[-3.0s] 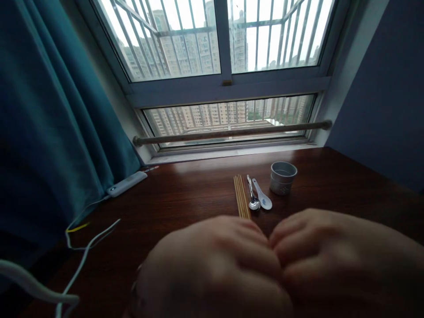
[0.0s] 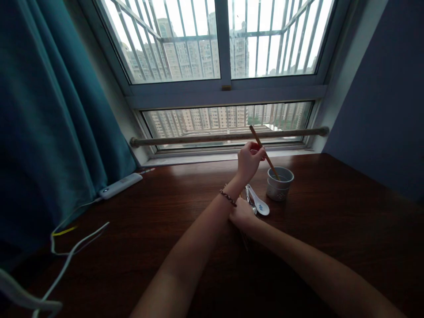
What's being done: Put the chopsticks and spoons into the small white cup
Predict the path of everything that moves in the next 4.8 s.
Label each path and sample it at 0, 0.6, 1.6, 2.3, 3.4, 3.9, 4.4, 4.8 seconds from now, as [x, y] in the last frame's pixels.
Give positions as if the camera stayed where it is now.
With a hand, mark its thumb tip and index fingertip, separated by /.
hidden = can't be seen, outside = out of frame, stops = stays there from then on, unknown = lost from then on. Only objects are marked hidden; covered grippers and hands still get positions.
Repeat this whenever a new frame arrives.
pair of wooden chopsticks: [264, 152] [265, 165] stops
pair of wooden chopsticks: hidden [237, 205] [280, 152] [271, 160] hidden [269, 160] stops
pair of wooden chopsticks: [242, 210] [242, 210] [242, 210] [236, 204] [266, 146] [274, 158] stops
left hand: [265, 149]/[262, 150] [247, 159]/[240, 155] [245, 191]/[239, 189] [241, 184]/[237, 186] [265, 138]/[265, 137] [238, 139]/[236, 139] [244, 193]/[244, 197] [243, 194]/[245, 198]
right hand: [230, 210]/[228, 207] [233, 202]/[237, 202] [278, 162]/[280, 161] [274, 165]/[275, 167] [238, 214]/[236, 211] [242, 219]/[237, 215] unknown

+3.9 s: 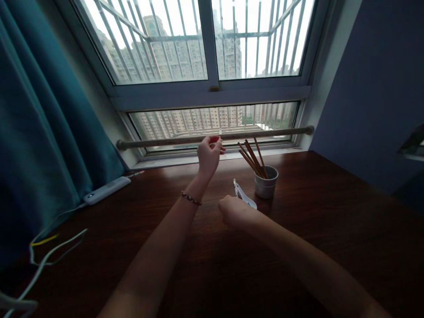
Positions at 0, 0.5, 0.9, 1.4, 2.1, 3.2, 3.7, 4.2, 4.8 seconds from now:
white ceramic spoon: [248, 200] [248, 200] [248, 202] [269, 168] hidden hidden hidden hidden hidden
shiny metal spoon: [237, 190] [237, 190] [237, 190] [237, 190] [237, 190] [230, 193] [240, 153] [249, 164] [255, 173]
shiny metal spoon: [237, 203] [237, 203] [237, 203] [237, 203] [237, 203] [241, 194] [236, 225] [254, 183] [267, 173]
left hand: [222, 141]/[221, 140] [231, 193]/[232, 196] [231, 194]/[232, 198] [231, 194]/[232, 198] [232, 195]/[232, 198] [235, 179]/[231, 183] [244, 152]/[244, 154] unknown

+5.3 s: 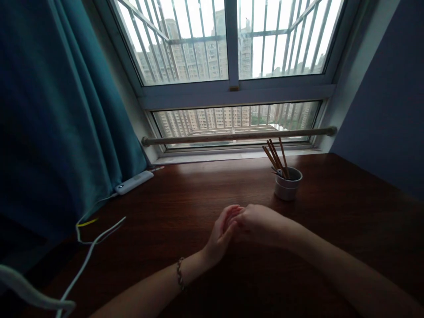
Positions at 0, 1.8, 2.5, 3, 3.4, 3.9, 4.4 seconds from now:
left hand: [237, 221]/[239, 208] [253, 278]/[264, 255] stops

